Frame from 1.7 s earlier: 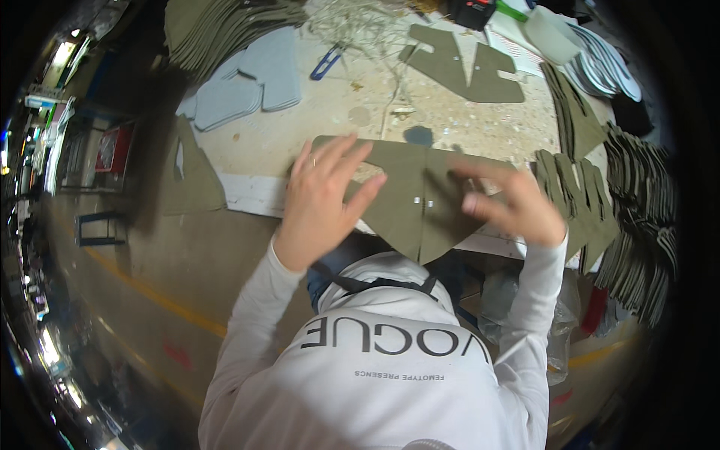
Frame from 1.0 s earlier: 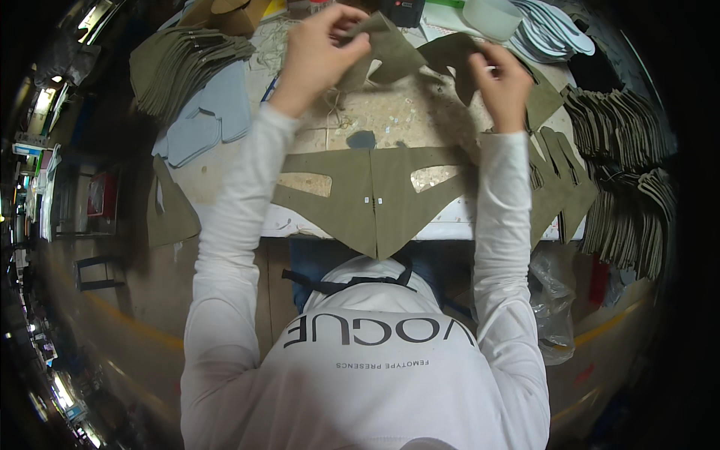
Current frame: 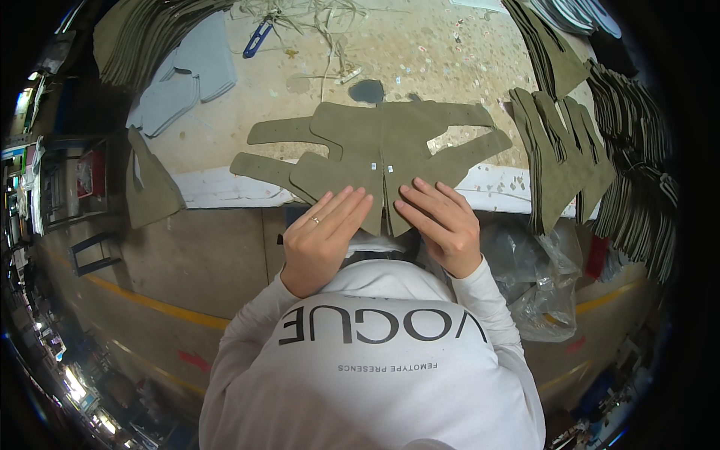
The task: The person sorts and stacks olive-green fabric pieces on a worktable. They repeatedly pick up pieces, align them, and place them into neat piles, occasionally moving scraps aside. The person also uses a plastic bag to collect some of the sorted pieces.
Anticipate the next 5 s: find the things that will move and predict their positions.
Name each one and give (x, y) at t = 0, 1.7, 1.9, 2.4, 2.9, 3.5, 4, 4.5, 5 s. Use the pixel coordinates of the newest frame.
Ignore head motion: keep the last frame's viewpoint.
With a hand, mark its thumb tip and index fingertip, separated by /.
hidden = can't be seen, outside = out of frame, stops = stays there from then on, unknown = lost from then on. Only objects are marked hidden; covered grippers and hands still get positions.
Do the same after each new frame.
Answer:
long-pronged olive fabric piece: (287, 163) (279, 152) (279, 162) (259, 164) (302, 163) (360, 164) (349, 174) (364, 170) (309, 157)
long-pronged olive fabric piece: (467, 148) (336, 180) (330, 190) (300, 165) (288, 167) (371, 174) (455, 186) (469, 150) (475, 145)
short-pronged olive fabric piece: (347, 157) hidden hidden hidden (147, 146) hidden hidden hidden hidden
short-pronged olive fabric piece: (411, 152) (370, 165) (359, 166) (355, 167) (353, 170) (594, 202) hidden hidden hidden
left hand: (348, 215)/(366, 197) (269, 180)/(234, 136) (275, 192)/(233, 151) (250, 190)/(212, 154) (129, 158)/(104, 126) (323, 150)/(329, 110) (297, 174)/(297, 140) (335, 190)/(342, 156) (277, 175)/(271, 105)
right hand: (419, 219)/(399, 201) (396, 165)/(390, 120) (385, 166)/(369, 134) (387, 166)/(386, 114) (379, 169)/(371, 116) (615, 190)/(616, 137) (483, 187)/(476, 136) (489, 139)/(477, 113) (495, 139)/(490, 117)

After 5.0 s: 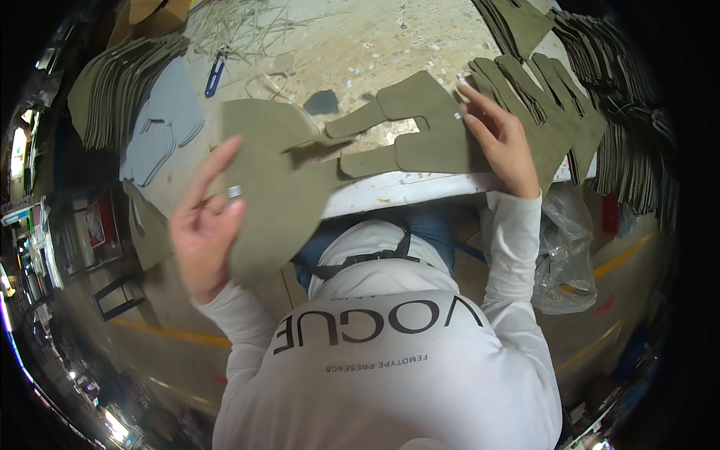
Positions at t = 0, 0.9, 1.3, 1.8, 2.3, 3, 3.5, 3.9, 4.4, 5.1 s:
long-pronged olive fabric piece: (276, 180) (332, 148) (329, 150) (321, 144) (326, 160) (324, 161) (329, 163) (358, 171) (363, 175) (302, 154)
long-pronged olive fabric piece: (439, 129) (470, 126) (463, 131) (446, 120) (407, 149) (375, 154) (366, 149) (413, 108) (410, 93) (346, 159)
left hand: (245, 205)/(227, 142) (302, 181)/(307, 126) (305, 184)/(306, 128) (296, 175)/(284, 128) (349, 203)/(319, 157) (216, 150)/(200, 136) (275, 179)/(260, 173) (327, 205)/(302, 175) (326, 213)/(311, 180) (305, 210)/(308, 180)
right hand: (465, 117)/(455, 95) (475, 142)/(464, 118) (464, 122)/(453, 93) (466, 102)/(451, 80) (431, 173)/(432, 130) (454, 158)/(446, 138) (451, 156)/(445, 137) (463, 121)/(465, 96) (461, 101)/(456, 56) (369, 225)/(339, 211)

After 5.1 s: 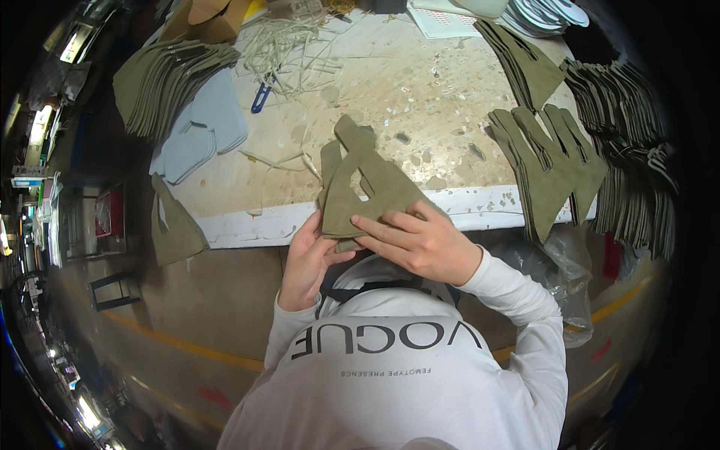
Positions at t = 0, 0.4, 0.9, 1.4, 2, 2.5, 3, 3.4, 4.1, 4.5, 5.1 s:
long-pronged olive fabric piece: (380, 189) (368, 159) (525, 19) (532, 66) stops
blue thread snips: (262, 96) (262, 96) (262, 96) (262, 96) (262, 96) (262, 96) (260, 94) (259, 93) (425, 47) (427, 38) (427, 38)
loose pale string scrap: (281, 163) (281, 163) (281, 163) (281, 163) (293, 167) (265, 108) (292, 83) hidden hidden hidden hidden
tangle of pale strings: (292, 54) (292, 54) (292, 54) (292, 54) (292, 54) (292, 54) (292, 54) (292, 54) (292, 54) (264, 30) (283, 36)
left hand: (331, 232)/(336, 206) (304, 196)/(309, 172) (299, 184)/(295, 168) (305, 191)/(285, 161) (293, 172)/(295, 167) (275, 105)/(262, 85) (285, 97)/(284, 88) (261, 109)/(243, 106) (404, 40)/(392, 23) (304, 62)/(305, 39) (377, 147)/(402, 106)
right hand: (391, 251)/(366, 235) (402, 206)/(351, 197) (542, 34)/(541, 4) (552, 84)/(557, 74) (554, 76)/(553, 75) (536, 98)/(530, 70) (400, 168)/(388, 142) (411, 173)/(400, 150) (412, 174)/(401, 151) (407, 172)/(398, 151) (419, 207)/(435, 205)

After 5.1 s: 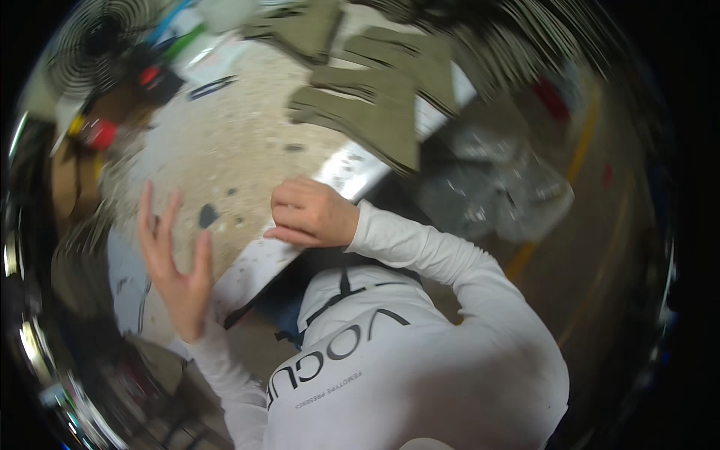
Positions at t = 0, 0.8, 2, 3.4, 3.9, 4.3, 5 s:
clear plastic bag: (495, 186) (496, 187) (474, 188) (482, 187) (478, 187) (482, 188) (491, 189)
large bundle of olive fabric pieces: hidden hidden (482, 203) (520, 169) (573, 153) (462, 231) (211, 219)
left hand: (197, 230)/(181, 193) (426, 188)/(420, 174) (381, 182)/(384, 177) (390, 175)/(395, 175) (394, 186)/(391, 182) (285, 224)/(312, 199) (166, 257)/(158, 243)
right hand: (280, 236)/(293, 224) (431, 190)/(434, 169) (417, 201)/(418, 196) (528, 163)/(537, 159) (606, 160)/(610, 156) (585, 217)/(584, 139) (475, 127)/(468, 127)

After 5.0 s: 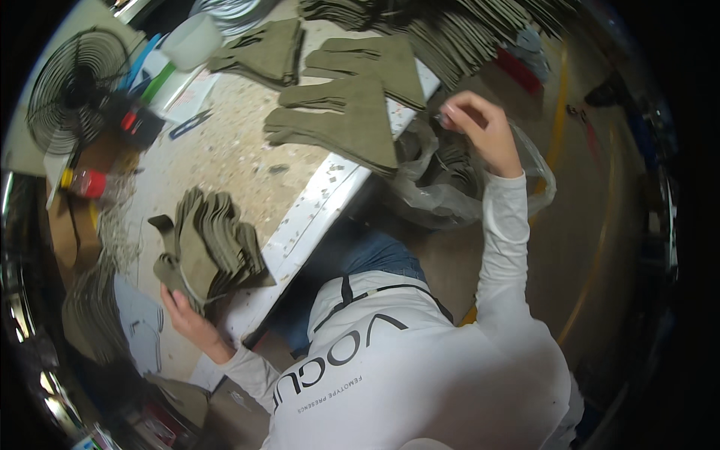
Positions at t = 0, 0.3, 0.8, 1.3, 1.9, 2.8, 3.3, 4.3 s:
large bundle of olive fabric pieces: (210, 250) (211, 252) (208, 255) (209, 253) (210, 253) (219, 309) (177, 350) (177, 350)
small bundle of olive fabric pieces: (453, 160) (453, 160) (453, 160) (453, 160) (451, 151) (213, 257) (194, 294) (187, 285)
pale tie string: hidden hidden hidden hidden hidden (237, 265) (243, 259) (192, 270)
left hand: (173, 292)/(163, 281) (163, 298)/(158, 286) (172, 304)/(152, 294) (166, 305)/(156, 296) (167, 304)/(159, 294) (200, 287)/(200, 278) (264, 304)/(225, 291) (176, 297)/(174, 294)
right hand: (444, 116)/(438, 117) (421, 173)/(420, 171) (387, 179)/(390, 174) (393, 189)/(396, 184) (442, 175)/(440, 167) (418, 212)/(405, 215) (184, 239)/(149, 231) (206, 289)/(188, 270)

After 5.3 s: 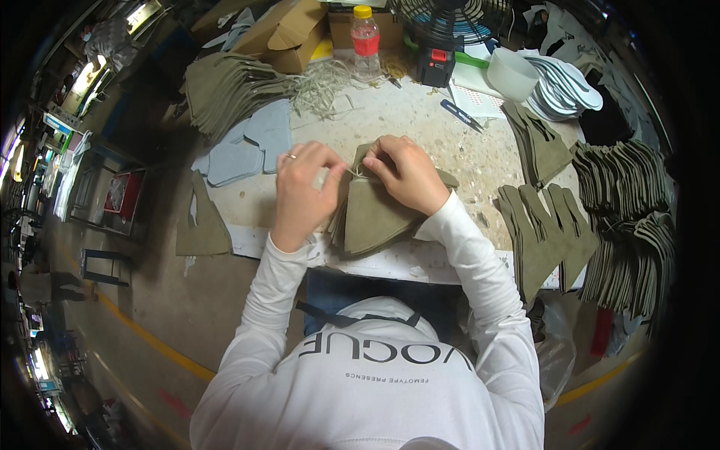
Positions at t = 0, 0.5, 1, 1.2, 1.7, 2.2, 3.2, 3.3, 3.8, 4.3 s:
large bundle of olive fabric pieces: (343, 225) (343, 225) (343, 225) (343, 225) (362, 231) (381, 217) (377, 217) (377, 217) (377, 217) (400, 205)
small bundle of olive fabric pieces: (382, 202) (382, 202) (382, 202) (382, 202) (382, 202) (424, 131) (402, 93) stops
pale tie string: (356, 174) (364, 176) outside (309, 38) hidden hidden hidden hidden hidden hidden
pale tie string: hidden hidden hidden hidden hidden (387, 197) (384, 182) (376, 185) (385, 182) (376, 78)
left hand: (344, 164)/(333, 166) (296, 139)/(292, 136) (305, 185)/(303, 173) (289, 198)/(285, 188) (331, 201)/(336, 205) (350, 188)/(350, 201) (375, 179)/(377, 170) (366, 171)/(371, 164) (355, 185)/(350, 178) (382, 206)/(369, 191)
right hand: (365, 164)/(374, 161) (370, 169)/(375, 167) (336, 9)/(344, 9) (316, 49)/(324, 44) (370, 196)/(358, 161) (485, 99)/(462, 106) (398, 170)/(404, 164) (391, 179)/(399, 173) (390, 162)/(402, 166) outside/(374, 7)

